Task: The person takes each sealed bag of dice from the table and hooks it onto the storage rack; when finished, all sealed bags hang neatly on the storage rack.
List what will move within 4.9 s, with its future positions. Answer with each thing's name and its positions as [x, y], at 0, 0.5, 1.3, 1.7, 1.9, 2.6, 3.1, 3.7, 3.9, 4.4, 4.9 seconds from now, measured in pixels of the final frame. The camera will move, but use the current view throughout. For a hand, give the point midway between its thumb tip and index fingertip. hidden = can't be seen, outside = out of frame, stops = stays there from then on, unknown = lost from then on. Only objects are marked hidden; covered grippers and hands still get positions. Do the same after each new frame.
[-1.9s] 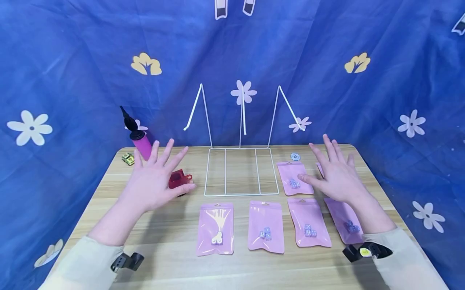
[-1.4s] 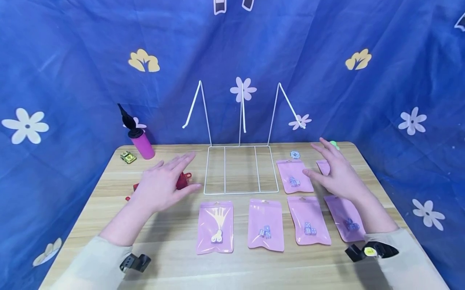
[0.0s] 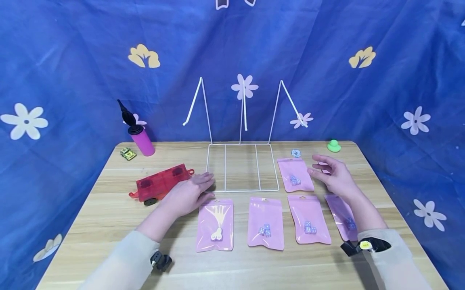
pink sealed bag of dice: [295, 175] [295, 175] [295, 175] [295, 175] [295, 175] [296, 174] [297, 169] [305, 156] [308, 155] [314, 159] [317, 157]
right hand: [299, 163] [298, 164] [296, 166] [295, 169] [294, 171] [292, 174] [294, 173] [300, 164] [302, 164] [310, 168] [312, 167]

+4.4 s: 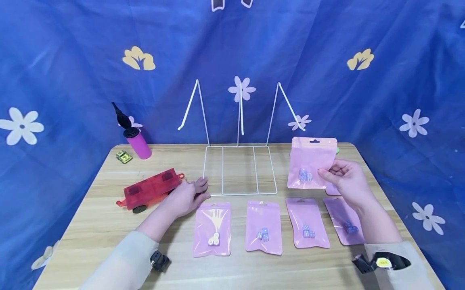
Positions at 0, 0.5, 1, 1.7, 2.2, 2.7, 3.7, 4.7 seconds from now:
pink sealed bag of dice: [312, 163] [315, 162] [307, 156] [299, 151] [293, 141] [289, 130] [286, 120] [286, 120]
right hand: [308, 171] [310, 170] [303, 165] [295, 159] [290, 149] [284, 138] [283, 129] [329, 156]

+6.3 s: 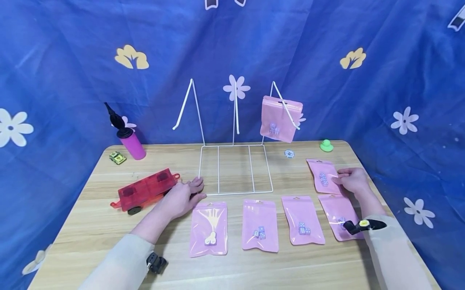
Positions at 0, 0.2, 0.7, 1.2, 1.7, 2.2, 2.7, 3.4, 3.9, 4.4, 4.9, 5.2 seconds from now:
pink sealed bag of dice: [325, 176] [326, 176] [326, 173] [329, 163] [335, 155] [321, 153] [286, 156] [248, 153] [240, 154] [237, 142] [235, 128] [236, 123]
right hand: [325, 176] [325, 176] [324, 174] [326, 167] [333, 159] [320, 158] [288, 161] [252, 159] [244, 159] [238, 148] [235, 134] [236, 129]

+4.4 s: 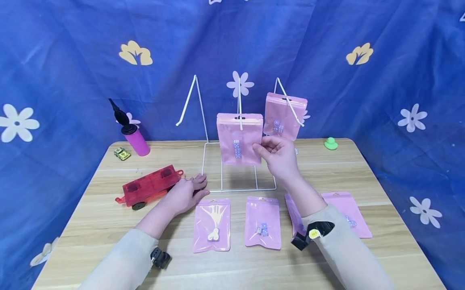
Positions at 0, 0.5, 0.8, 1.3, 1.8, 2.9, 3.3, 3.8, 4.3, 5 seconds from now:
pink sealed bag of dice: [240, 139] [238, 125] [239, 121] [240, 116] stops
right hand: [242, 145] [239, 131] [239, 126] [240, 122] [254, 130] [318, 172] [333, 182] [337, 198] [343, 208] [340, 211]

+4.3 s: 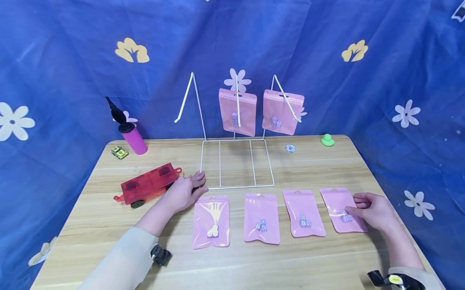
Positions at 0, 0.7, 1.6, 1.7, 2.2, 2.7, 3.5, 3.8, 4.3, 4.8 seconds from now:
pink sealed bag of dice: [344, 209] [338, 209] [330, 178] [327, 173] [303, 162] [279, 157] [236, 157] [216, 156] [186, 151] [183, 145]
right hand: [339, 204] [336, 206] [329, 179] [327, 175] [304, 162] [281, 159] [239, 158] [221, 158] [192, 152] [186, 145]

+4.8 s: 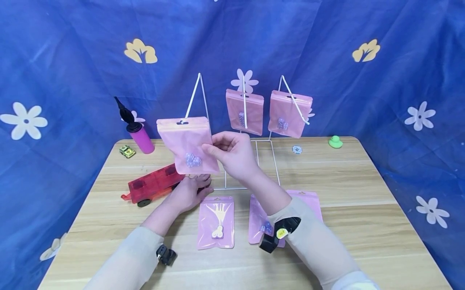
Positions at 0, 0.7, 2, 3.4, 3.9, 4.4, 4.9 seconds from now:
pink sealed bag of dice: [190, 146] [194, 133] [196, 113] stops
pink sealed bag of dice: [309, 205] [309, 205] [309, 205] [309, 205] [309, 205] [309, 205] [314, 217]
right hand: [192, 146] [194, 133] [208, 121] [293, 172] [311, 188] [310, 205] [306, 210]

